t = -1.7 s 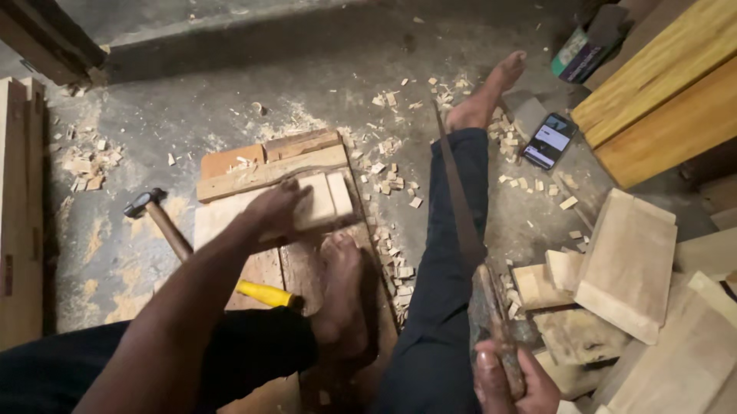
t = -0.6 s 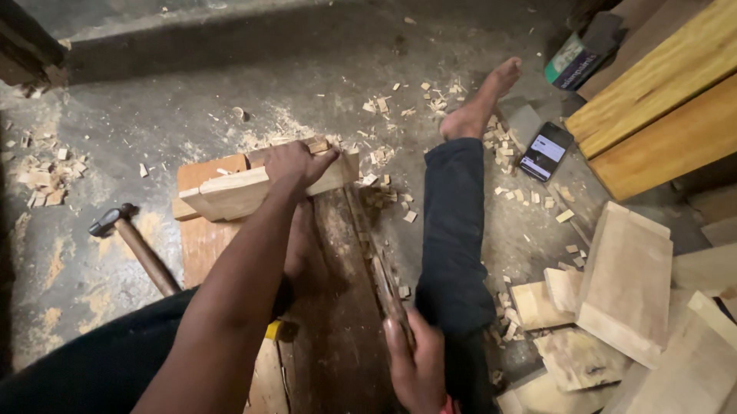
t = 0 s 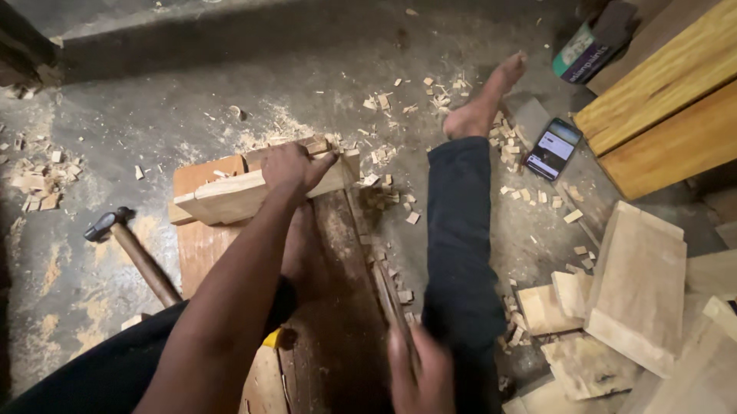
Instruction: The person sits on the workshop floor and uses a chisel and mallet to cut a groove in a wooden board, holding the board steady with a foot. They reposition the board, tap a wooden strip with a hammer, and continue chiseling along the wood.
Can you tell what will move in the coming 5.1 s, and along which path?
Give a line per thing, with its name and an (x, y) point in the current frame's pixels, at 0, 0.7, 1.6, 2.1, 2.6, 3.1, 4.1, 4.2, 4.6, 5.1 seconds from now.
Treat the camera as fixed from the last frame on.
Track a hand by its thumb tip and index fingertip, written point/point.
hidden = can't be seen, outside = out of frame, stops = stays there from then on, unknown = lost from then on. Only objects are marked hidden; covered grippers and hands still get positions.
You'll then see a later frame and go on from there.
short pale wooden board with tenons: (263, 190) (260, 198) (257, 202) (253, 203) (250, 205) (252, 207) (260, 200) (263, 203) (277, 202) (285, 214)
hand saw with wooden handle: (378, 262) (372, 255) (365, 241) (342, 190) (328, 152) (340, 187) (442, 274) (419, 221) (394, 186) (399, 199)
left hand: (337, 158)/(309, 163) (323, 193)/(302, 167) (321, 196)/(298, 172) (313, 196)/(295, 174) (310, 193)/(292, 175) (313, 198)/(291, 177) (316, 197)/(299, 156) (316, 200)/(302, 155) (308, 199)/(311, 152) (299, 217)/(302, 184)
right hand: (399, 331)/(388, 329) (390, 308)/(384, 303) (376, 296)/(372, 290) (351, 234)/(352, 240) (329, 179)/(335, 196) (348, 236)/(347, 238) (442, 380)/(463, 366) (421, 306)/(415, 298) (383, 249)/(391, 240) (386, 253)/(391, 247)

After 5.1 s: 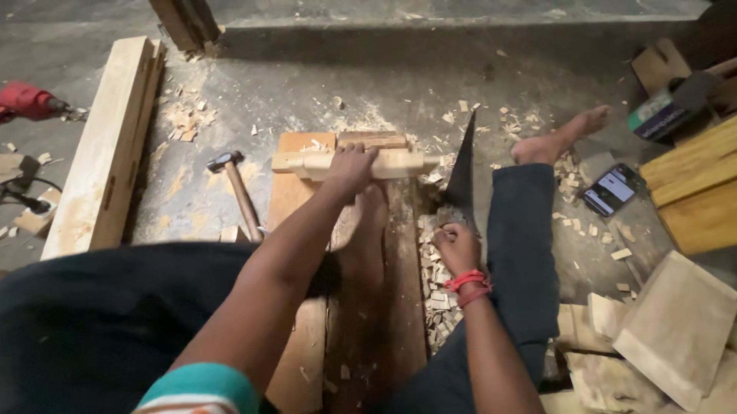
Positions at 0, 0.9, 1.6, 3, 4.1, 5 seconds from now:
short pale wooden board with tenons: (363, 167) (354, 197) (351, 208) (344, 179) (344, 179) (350, 216)
left hand: (373, 172)/(384, 147) (355, 287)/(348, 274) (345, 238)/(338, 222) (534, 61)/(545, 63) (530, 68)/(529, 72) (354, 252)/(336, 219)
right hand: (436, 228)/(441, 226) (376, 235)/(369, 173) (347, 232)/(381, 199) (613, 190)/(654, 182) (637, 237)/(667, 224) outside

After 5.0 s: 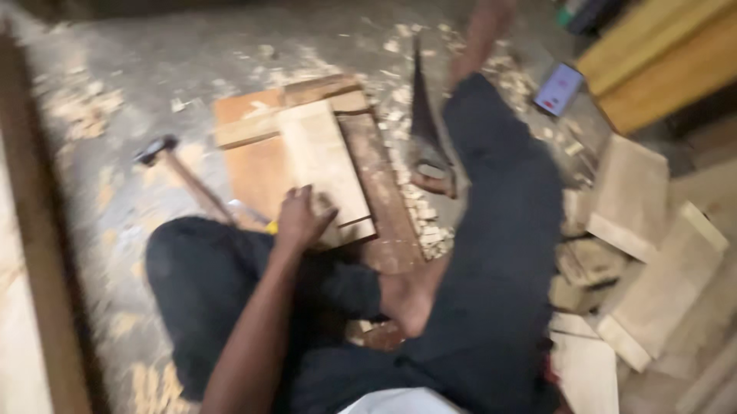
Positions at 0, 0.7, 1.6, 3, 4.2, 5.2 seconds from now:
ball-peen hammer: (184, 176) (184, 176) (174, 118) outside outside outside
wide chisel with yellow handle: hidden (483, 260) outside (266, 90) (268, 90) (267, 80)
left hand: (338, 207)/(309, 179) (434, 287)/(455, 253) outside (286, 96)/(280, 89) (290, 95)/(283, 90) (292, 83)/(284, 78)
right hand: (524, 318)/(523, 308) (349, 103)/(348, 108) (158, 118)/(163, 124) outside outside (351, 54)/(360, 54)

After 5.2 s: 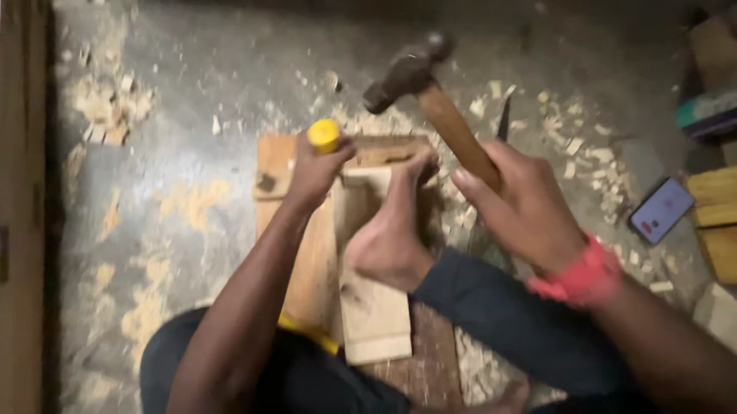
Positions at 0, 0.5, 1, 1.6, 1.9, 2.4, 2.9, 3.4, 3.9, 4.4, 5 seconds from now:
short pale wooden board with tenons: (371, 282) (371, 282) (371, 282) (371, 282) (371, 282) (371, 282) (362, 274) (398, 267) (461, 207) (388, 237) (370, 263)
ball-peen hammer: (451, 127) (507, 170) (498, 173) (381, 145) (472, 99) (449, 358) outside stops
wide chisel with yellow handle: (326, 140) (340, 144) (341, 144) (346, 146) (347, 147) (300, 173) (260, 154) (308, 189) (334, 193) (306, 165) (287, 152)
left hand: (355, 149)/(347, 142) (366, 154)/(357, 150) (367, 156)/(358, 151) (370, 156)/(362, 153) (373, 160)/(363, 155) (334, 178)/(323, 160) (297, 153)/(278, 134) (327, 203)/(337, 152) (372, 221)/(354, 189) (334, 183)/(317, 168) (310, 163)/(300, 150)
right hand: (453, 179)/(463, 174) (498, 230)/(498, 225) (489, 233)/(492, 230) (409, 184)/(421, 168) (457, 155)/(473, 160) (453, 388)/(452, 361) (349, 266)/(398, 201) (432, 251)/(403, 259) (566, 290)/(503, 235) (403, 192)/(406, 177) (337, 263)/(385, 216)

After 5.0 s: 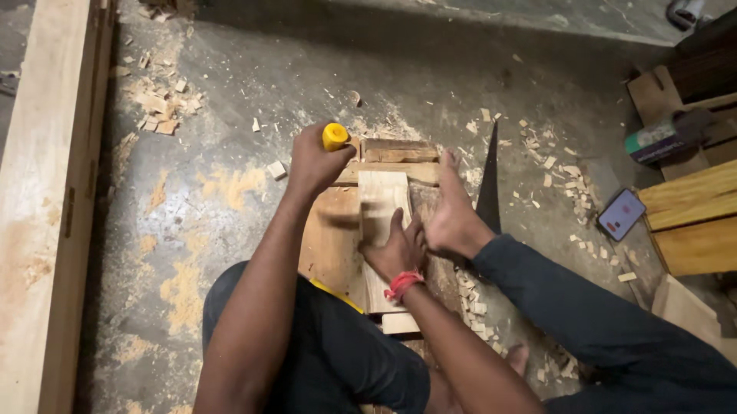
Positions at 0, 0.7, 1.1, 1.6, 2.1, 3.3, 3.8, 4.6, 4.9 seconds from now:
ball-peen hammer: (455, 375) (455, 375) (455, 375) (497, 322) (602, 144) (439, 153) (492, 192) (484, 199) (483, 194)
wide chisel with yellow handle: (332, 139) (361, 130) (365, 131) (367, 131) (370, 131) (350, 130) (365, 133) stops
left hand: (350, 149)/(341, 139) (382, 134)/(385, 126) (383, 138)/(387, 132) (384, 140)/(385, 135) (386, 142)/(386, 138) (371, 135)/(372, 131) (383, 142)/(384, 138) stops
right hand: (358, 245)/(400, 206) (347, 240)/(382, 229) (391, 215)/(409, 155) (404, 201)/(435, 121) (392, 158)/(398, 134) (453, 171)/(458, 170) (489, 197)/(494, 210) (483, 202)/(484, 210) (480, 197)/(484, 209)

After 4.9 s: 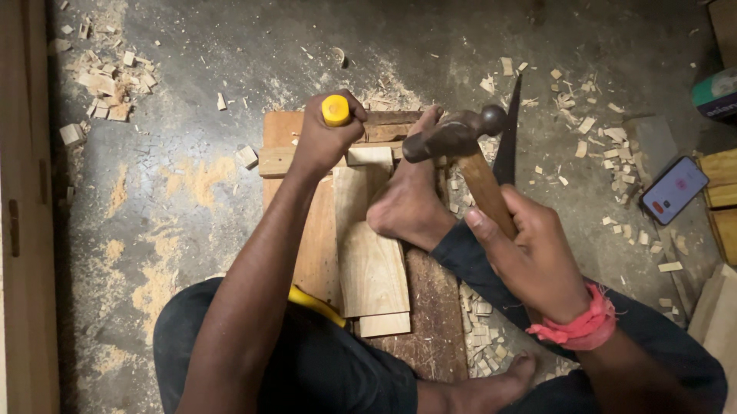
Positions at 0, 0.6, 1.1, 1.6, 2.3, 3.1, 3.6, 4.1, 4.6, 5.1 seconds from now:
short pale wooden board with tenons: (370, 244) (370, 244) (370, 244) (370, 244) (370, 244) (370, 244) (370, 244) (372, 228) (344, 222) (382, 241)
ball-peen hammer: (486, 190) (381, 111) (504, 61) (519, 120) (498, 122) (407, 126) (460, 380) stops
wide chisel with yellow handle: (336, 115) (336, 118) (331, 123) (313, 111) (333, 117) (349, 118) (181, 118) (198, 165) (169, 150) (223, 156)
left hand: (359, 126)/(359, 121) (358, 130)/(357, 121) (354, 129)/(351, 128) (342, 107)/(341, 110) (357, 123)/(354, 123) (375, 127)/(365, 117) (211, 107)/(178, 121) (228, 149)/(205, 150) (195, 134)/(167, 146) (254, 147)/(234, 133)
right hand: (471, 215)/(478, 225) (394, 134)/(418, 127) (459, 110)/(473, 135) (489, 148)/(485, 161) (468, 158)/(469, 175) (423, 169)/(433, 156) (383, 197)/(409, 123) (351, 257)/(387, 215) (374, 246)/(359, 212) (414, 248)/(404, 219)

